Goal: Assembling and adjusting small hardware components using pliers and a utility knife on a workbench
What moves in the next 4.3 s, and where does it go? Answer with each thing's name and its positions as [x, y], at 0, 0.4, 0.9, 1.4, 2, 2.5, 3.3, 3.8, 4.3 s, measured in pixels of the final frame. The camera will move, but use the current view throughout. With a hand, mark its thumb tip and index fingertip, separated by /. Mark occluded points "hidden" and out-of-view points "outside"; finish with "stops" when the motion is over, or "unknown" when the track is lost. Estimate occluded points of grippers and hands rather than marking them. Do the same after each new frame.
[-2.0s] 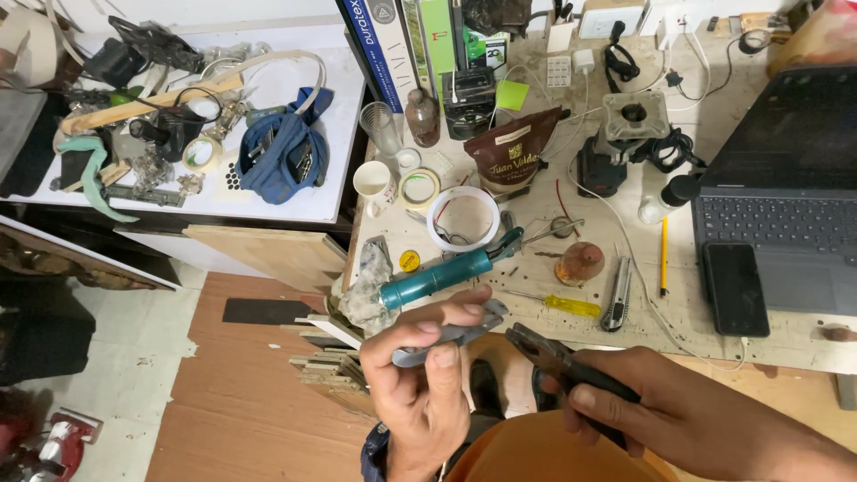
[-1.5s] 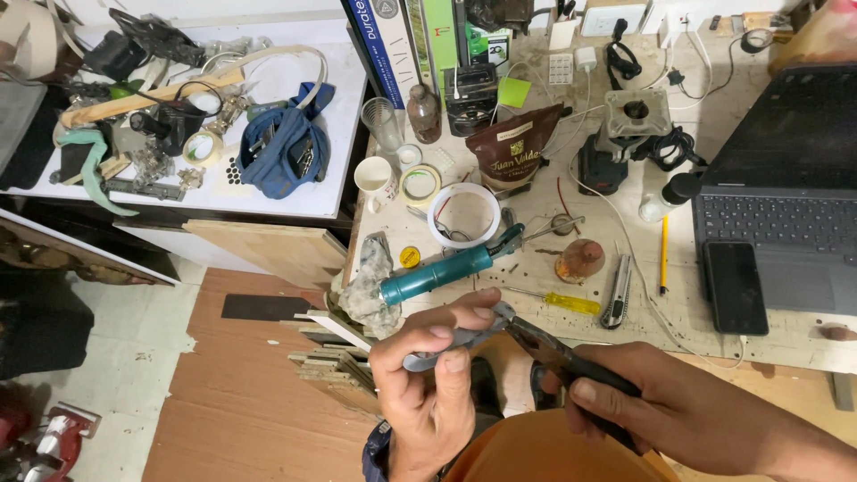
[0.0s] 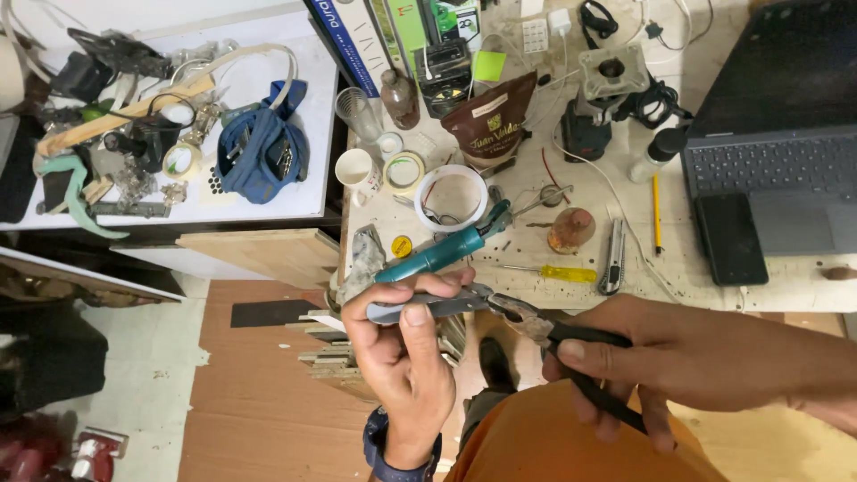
black-handled pliers: [549, 332] [545, 332] [553, 355] [564, 365] [548, 344] [549, 336] [539, 327] [539, 321] [531, 337]
gray metal channel piece: [431, 307] [436, 312] [462, 318] [487, 324] [423, 281] [429, 298] [431, 280] [412, 275] [427, 278]
left hand: [411, 311]/[407, 300] [422, 322]/[416, 307] [469, 321]/[465, 304] [500, 324]/[494, 310] [384, 271]/[401, 265] [396, 300]/[394, 287] [404, 283]/[406, 268] [371, 269]/[383, 261] [390, 268]/[403, 257]
right hand: [558, 348]/[567, 396] [549, 351]/[575, 401] [555, 368]/[557, 400] [550, 393]/[594, 415] [553, 356]/[510, 382] [551, 351]/[536, 397] [538, 344]/[545, 388] [550, 340]/[519, 366] [544, 355]/[507, 376]

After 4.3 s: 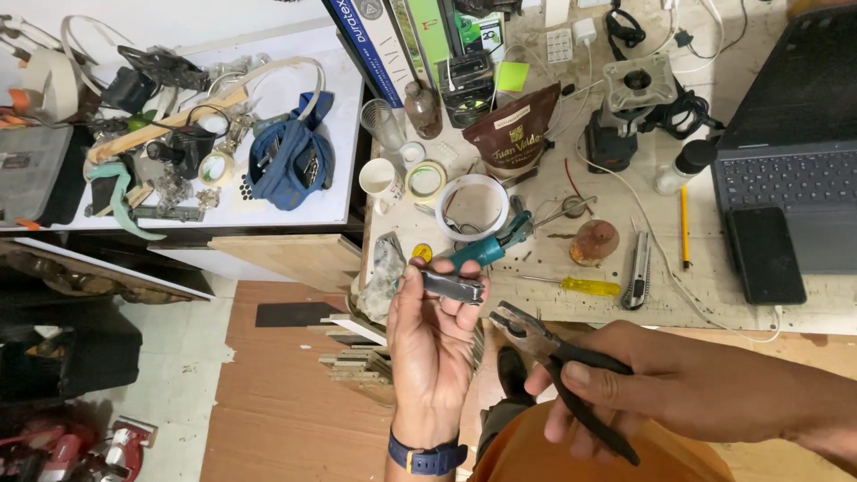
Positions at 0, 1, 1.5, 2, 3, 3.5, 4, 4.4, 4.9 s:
black-handled pliers: [552, 348] [558, 345] [566, 350] [570, 356] [569, 372] [572, 381] [568, 377] [562, 352] [557, 351]
gray metal channel piece: [449, 285] [440, 293] [433, 304] [430, 305] [432, 309] [444, 320] [436, 286] [443, 285] [442, 294]
left hand: [413, 275]/[426, 264] [400, 283]/[410, 267] [396, 297]/[404, 278] [395, 300]/[408, 281] [402, 305]/[421, 289] [423, 315]/[432, 300] [401, 269]/[412, 259] [409, 274]/[424, 262] [400, 287]/[414, 273]
right hand: [565, 367]/[527, 386] [563, 359]/[529, 389] [575, 375]/[566, 422] [570, 375]/[583, 429] [580, 390]/[557, 417] [568, 402]/[620, 454] [571, 393]/[557, 429] [573, 374]/[531, 395] [569, 367]/[532, 389]

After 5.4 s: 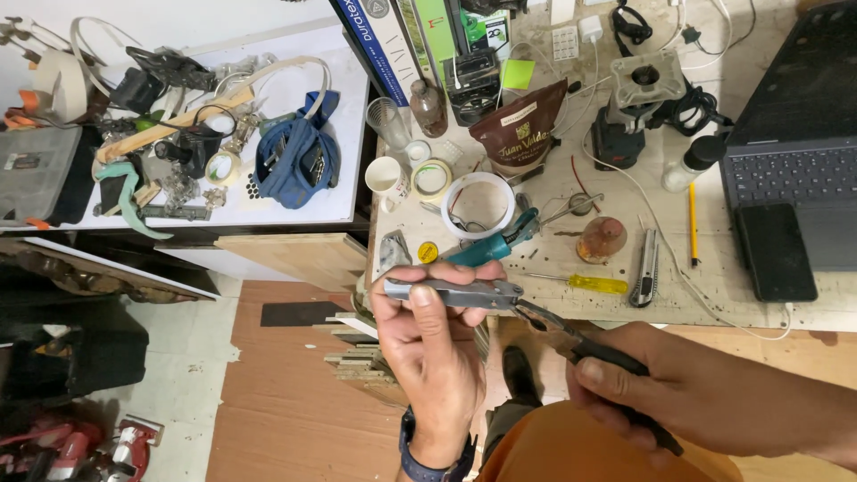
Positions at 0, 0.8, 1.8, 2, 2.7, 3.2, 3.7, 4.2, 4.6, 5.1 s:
black-handled pliers: [573, 345] [560, 344] [540, 277] [529, 277] [578, 235] [596, 264] [563, 321] [542, 317] [539, 324] [523, 340]
gray metal channel piece: [454, 292] [466, 287] [477, 270] [477, 270] [464, 268] [477, 256] [481, 255] [477, 271] [483, 276] [483, 290]
left hand: [417, 296]/[426, 281] [503, 289]/[477, 278] [455, 258]/[496, 254] [456, 257]/[500, 237] [480, 268]/[485, 243] [490, 258]/[501, 236] [495, 258]/[501, 242] [471, 280]/[497, 246] [472, 276]/[494, 254] [469, 286]/[494, 260]
right hand: [570, 361]/[589, 409] [551, 366]/[557, 384] [490, 299]/[497, 293] [505, 283]/[521, 283] [557, 252]/[544, 251] [589, 274]/[586, 289] [567, 349]/[538, 376] [550, 341]/[550, 376] [558, 354]/[568, 390] [536, 368]/[550, 407]

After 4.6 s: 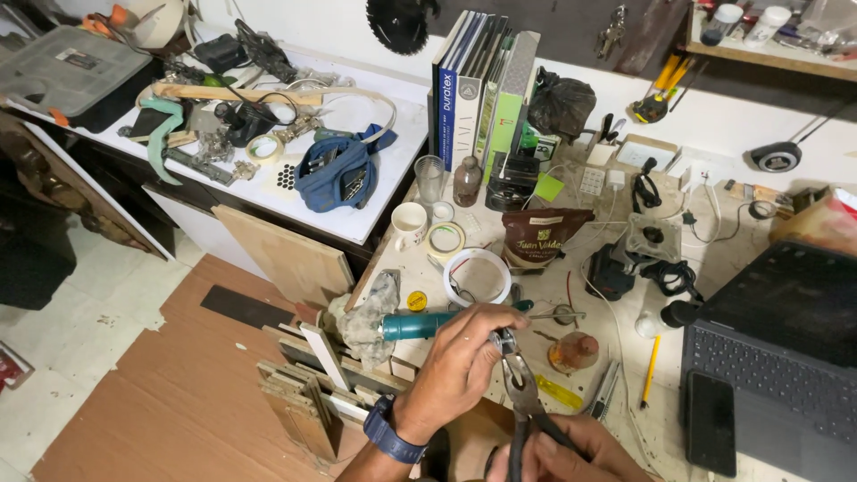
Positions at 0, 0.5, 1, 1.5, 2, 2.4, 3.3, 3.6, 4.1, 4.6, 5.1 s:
black-handled pliers: [525, 402] [515, 408] [511, 432] [507, 454] [499, 449] [523, 449] [527, 441] [525, 444] [531, 451] [544, 437] [523, 426]
gray metal channel piece: [502, 339] [504, 350] [505, 362] [496, 395] [489, 391] [485, 381] [501, 377] [501, 381] [500, 384] [512, 374] [496, 368]
left hand: [493, 335]/[519, 324] [495, 341]/[521, 328] [495, 364]/[520, 351] [550, 388]/[488, 399] [532, 342]/[487, 378] [538, 380]/[488, 381] [546, 361]/[502, 376] [541, 365]/[497, 377] [527, 342]/[512, 365] [485, 311]/[490, 340] [470, 315]/[466, 345]

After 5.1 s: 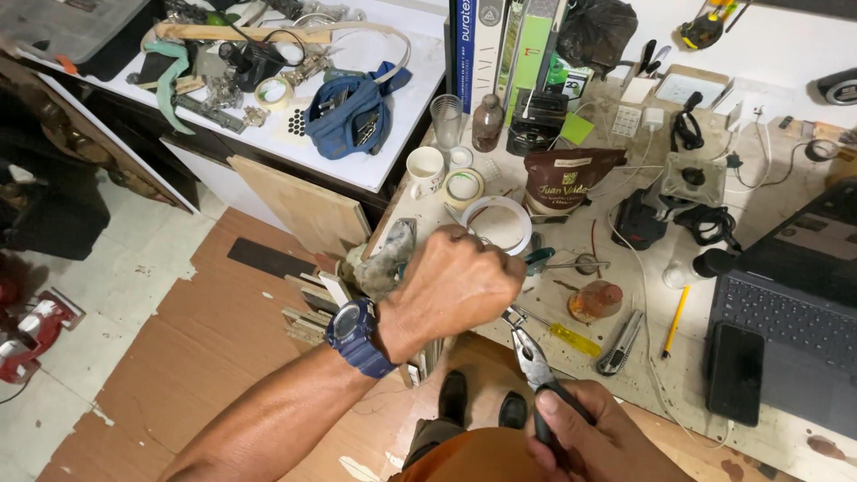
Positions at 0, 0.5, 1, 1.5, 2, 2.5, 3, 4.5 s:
black-handled pliers: [538, 374] [542, 385] [557, 354] [554, 358] [527, 376] [520, 375] [520, 363] [541, 400]
gray metal channel piece: [513, 316] [467, 274] [473, 259] [475, 278] [482, 307] [477, 301] [479, 301] [499, 339]
left hand: [486, 262]/[481, 292] [517, 302]/[477, 294] [532, 295]/[481, 287] [531, 304]/[483, 302] [540, 323]/[481, 316] [525, 311]/[475, 310] [528, 301]/[472, 307] [501, 316]/[502, 333]
right hand: [540, 390]/[550, 449] [548, 403]/[530, 443] [564, 374]/[525, 408] [570, 383]/[538, 425] [546, 403]/[551, 452] [534, 402]/[531, 438] [538, 397]/[539, 430] [539, 426]/[555, 478]

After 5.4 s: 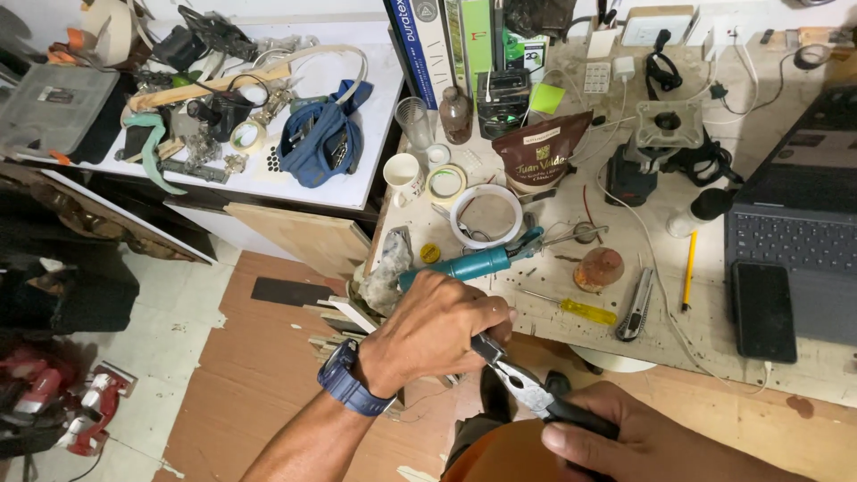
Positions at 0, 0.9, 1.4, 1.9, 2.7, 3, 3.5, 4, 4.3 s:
black-handled pliers: [540, 399] [550, 406] [554, 393] [544, 367] [526, 370] [517, 376] [514, 379] [519, 375] [524, 387]
gray metal channel piece: [486, 347] [466, 336] [454, 326] [455, 306] [474, 318] [468, 324] [456, 308] [463, 334] [465, 347]
left hand: [490, 321]/[486, 334] [505, 325]/[474, 343] [505, 348]/[458, 335] [509, 311]/[460, 314] [507, 274]/[471, 306] [498, 269]/[460, 305] [494, 278]/[451, 299] [501, 285]/[465, 318] [484, 278]/[459, 318]
right hand: [541, 430]/[586, 470] [566, 424]/[590, 469] [571, 425]/[577, 452] [558, 389]/[548, 417] [546, 391]/[541, 435] [537, 400]/[530, 438] [535, 402]/[542, 452] [539, 396]/[566, 439] [546, 409]/[539, 446]

